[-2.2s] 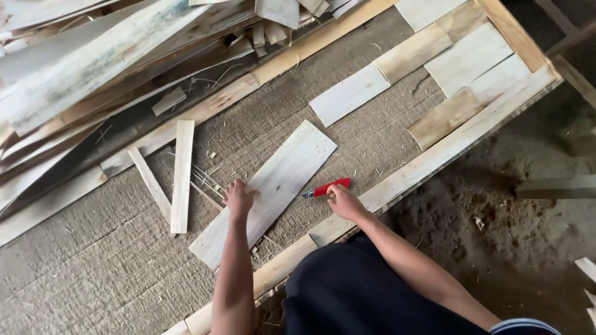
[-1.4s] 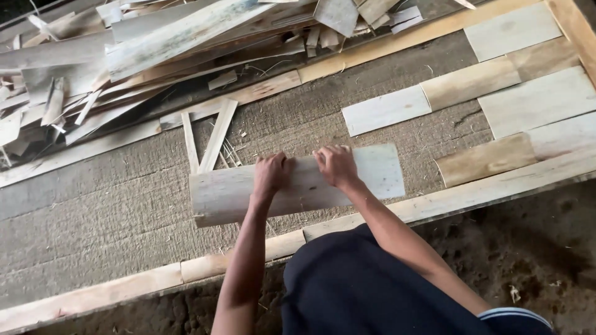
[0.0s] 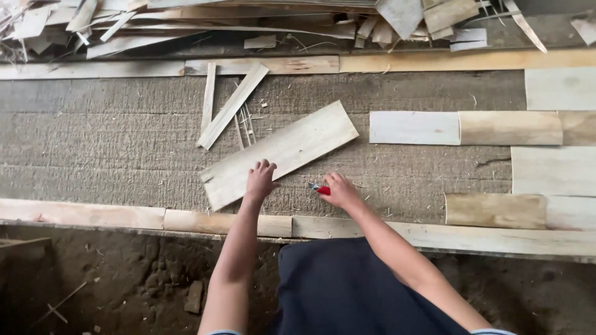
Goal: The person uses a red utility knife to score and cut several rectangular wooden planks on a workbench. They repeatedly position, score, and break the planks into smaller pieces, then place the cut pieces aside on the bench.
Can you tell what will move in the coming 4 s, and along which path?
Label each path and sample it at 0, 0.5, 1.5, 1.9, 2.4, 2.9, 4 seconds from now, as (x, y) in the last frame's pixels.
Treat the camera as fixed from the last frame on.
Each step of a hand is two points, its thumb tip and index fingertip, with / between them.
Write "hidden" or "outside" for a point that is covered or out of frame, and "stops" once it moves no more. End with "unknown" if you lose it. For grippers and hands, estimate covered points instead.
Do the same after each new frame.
red utility knife: (322, 189) (328, 184) (273, 143) stops
left hand: (280, 188)/(275, 169) (254, 159)/(244, 144) (260, 150)/(250, 150) stops
right hand: (320, 197)/(324, 184) (326, 194)/(329, 184) (266, 149)/(274, 152) (261, 149)/(271, 150) (265, 149)/(274, 151) (258, 150)/(267, 152) (260, 150)/(270, 152)

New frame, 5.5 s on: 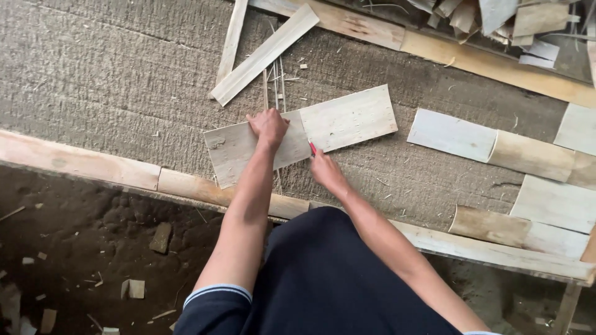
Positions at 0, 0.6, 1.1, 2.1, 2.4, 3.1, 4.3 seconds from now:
red utility knife: (313, 149) (329, 178) (343, 185) stops
wide pale wooden plank: (301, 134) (299, 134) (325, 139) (418, 133) (404, 147) (338, 188) (466, 192)
left hand: (286, 122)/(277, 123) (290, 124)/(276, 124) (306, 128)/(292, 126) (319, 109)/(308, 102) (361, 158)/(350, 156) (353, 192)/(356, 184) (427, 186)/(426, 168)
right hand: (310, 160)/(315, 162) (329, 191)/(332, 187) (376, 143)/(363, 145) (390, 161)/(393, 157) (382, 168)/(378, 188) (391, 204)/(376, 201) (504, 211)/(502, 204)

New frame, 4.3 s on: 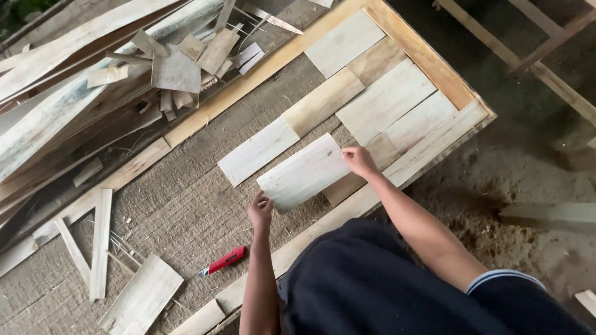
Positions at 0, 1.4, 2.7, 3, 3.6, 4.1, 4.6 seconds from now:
wide pale wooden plank: (304, 173) (315, 154) (317, 153) stops
left hand: (272, 201)/(261, 191) (295, 188)/(280, 176) (297, 188)/(284, 173) (298, 188)/(285, 173) (293, 195)/(287, 185) (256, 243)/(251, 234) (234, 259)/(228, 248)
right hand: (343, 155)/(340, 151) (358, 141)/(353, 138) (362, 141)/(357, 136) (362, 142)/(357, 136) (359, 140)/(361, 132) (320, 170)/(317, 166) (268, 232)/(268, 228)

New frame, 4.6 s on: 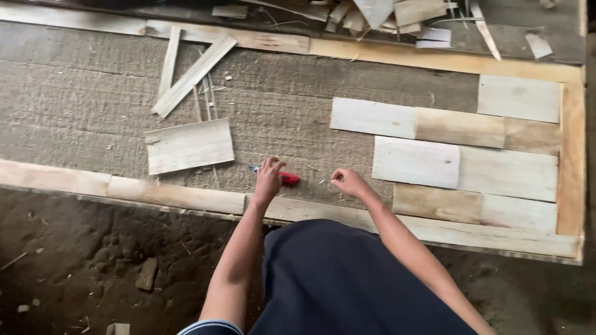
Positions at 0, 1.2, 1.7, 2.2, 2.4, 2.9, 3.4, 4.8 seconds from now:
red utility knife: (282, 177) (277, 154) (285, 136) (309, 117) (312, 126) (274, 120) (269, 115) (270, 149)
short pale plank with a notch: (189, 146) (195, 110) (225, 103) (247, 123) stops
left hand: (281, 177)/(285, 166) (174, 96)/(176, 93) (188, 103)/(188, 101) (220, 136)/(215, 139) (243, 160)/(237, 157) (258, 148)/(259, 121) stops
right hand: (332, 182)/(332, 179) (265, 155)/(264, 157) (263, 129)/(269, 135) (284, 115)/(292, 114) (296, 126)/(297, 131) (260, 122)/(268, 127) (254, 116)/(264, 121) (254, 151)/(264, 157)

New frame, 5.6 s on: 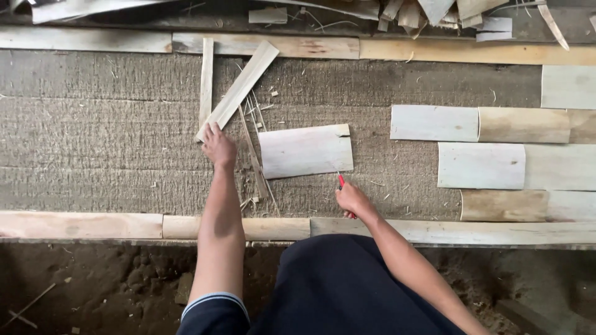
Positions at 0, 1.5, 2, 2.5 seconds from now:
narrow pale wooden strip: (237, 91) (302, 115) (316, 139) (322, 140)
left hand: (228, 138)/(216, 124) (312, 164)/(293, 151) (324, 190)/(311, 160) (322, 179)/(318, 153)

